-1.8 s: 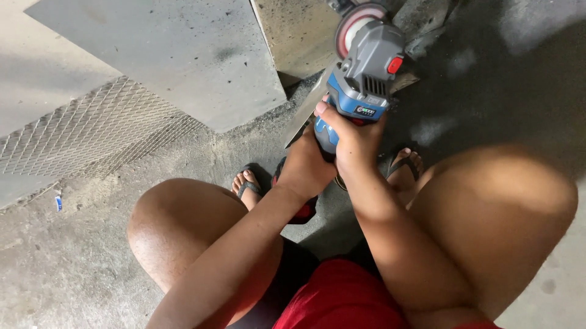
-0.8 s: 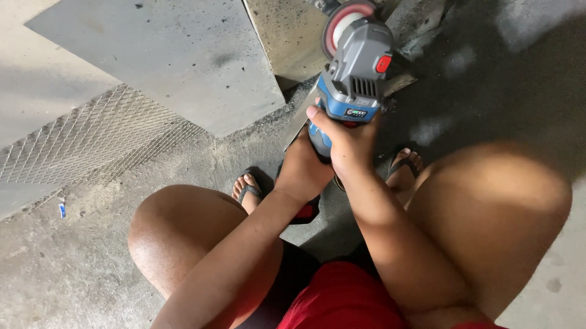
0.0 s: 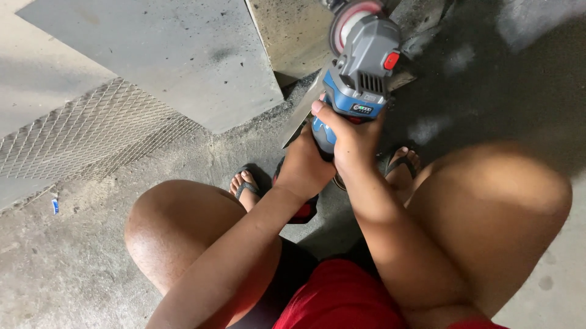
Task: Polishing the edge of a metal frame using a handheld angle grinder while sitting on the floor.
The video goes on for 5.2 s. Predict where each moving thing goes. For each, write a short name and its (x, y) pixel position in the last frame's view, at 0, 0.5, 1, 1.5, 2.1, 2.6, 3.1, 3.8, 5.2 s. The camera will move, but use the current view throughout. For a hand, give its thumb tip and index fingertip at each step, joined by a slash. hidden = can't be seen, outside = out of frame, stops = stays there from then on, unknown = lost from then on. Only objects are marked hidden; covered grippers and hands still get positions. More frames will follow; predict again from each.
blue and gray angle grinder: (349, 96) (348, 96) (359, 93) (361, 97) (354, 99) (359, 98) (354, 98) (357, 99) (347, 96)
right hand: (307, 100)/(340, 84) (307, 101)/(339, 83) (323, 99)/(355, 86) (329, 98)/(359, 91) (322, 101)/(350, 92) (328, 98)/(360, 86) (315, 99)/(354, 78) (325, 96)/(359, 84) (309, 101)/(346, 80)

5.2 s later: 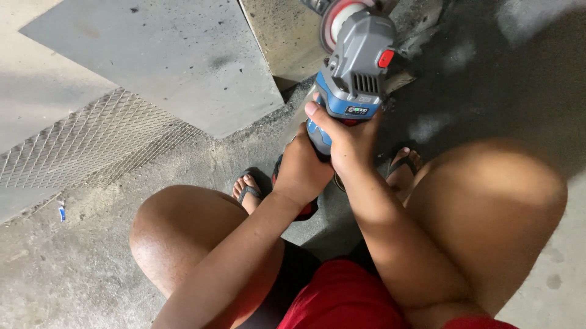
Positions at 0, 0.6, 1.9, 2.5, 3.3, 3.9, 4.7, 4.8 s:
right hand: (305, 103)/(342, 81) (320, 99)/(352, 92) (319, 99)/(345, 90) (318, 99)/(346, 89) (314, 102)/(344, 89) (316, 102)/(341, 92) stops

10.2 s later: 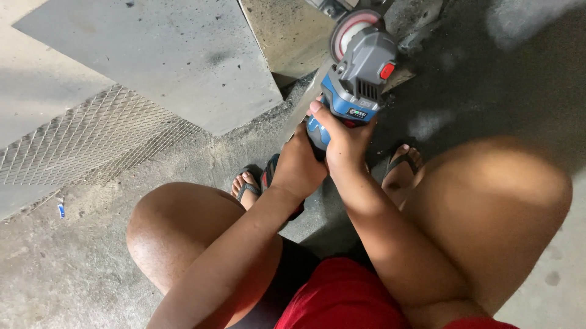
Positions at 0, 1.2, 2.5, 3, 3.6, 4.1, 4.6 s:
right hand: (311, 102)/(344, 89) (307, 99)/(338, 88) (310, 93)/(351, 83) (308, 100)/(346, 83) (299, 100)/(345, 83) (320, 98)/(346, 91) (298, 104)/(347, 82)

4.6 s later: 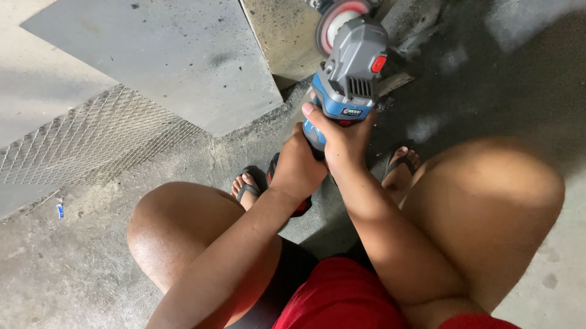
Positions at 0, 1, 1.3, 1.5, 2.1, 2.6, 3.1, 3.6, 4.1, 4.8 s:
right hand: (298, 106)/(345, 84) (293, 105)/(340, 84) (307, 104)/(340, 87) (316, 102)/(340, 95) (297, 103)/(341, 84) (310, 106)/(337, 95) (317, 100)/(343, 93) (319, 100)/(347, 92) (308, 103)/(342, 89) (306, 105)/(342, 87)

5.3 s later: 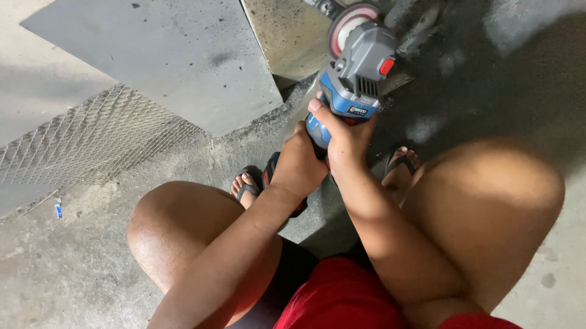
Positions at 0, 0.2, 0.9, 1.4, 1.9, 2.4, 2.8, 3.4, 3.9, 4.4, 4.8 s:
right hand: (309, 100)/(343, 84) (310, 101)/(340, 89) (312, 99)/(342, 88) (299, 104)/(344, 78) (304, 102)/(337, 84) (315, 98)/(342, 89) (298, 103)/(340, 81) (315, 99)/(345, 92) (300, 96)/(341, 86) (295, 101)/(342, 78) (313, 97)/(342, 86)

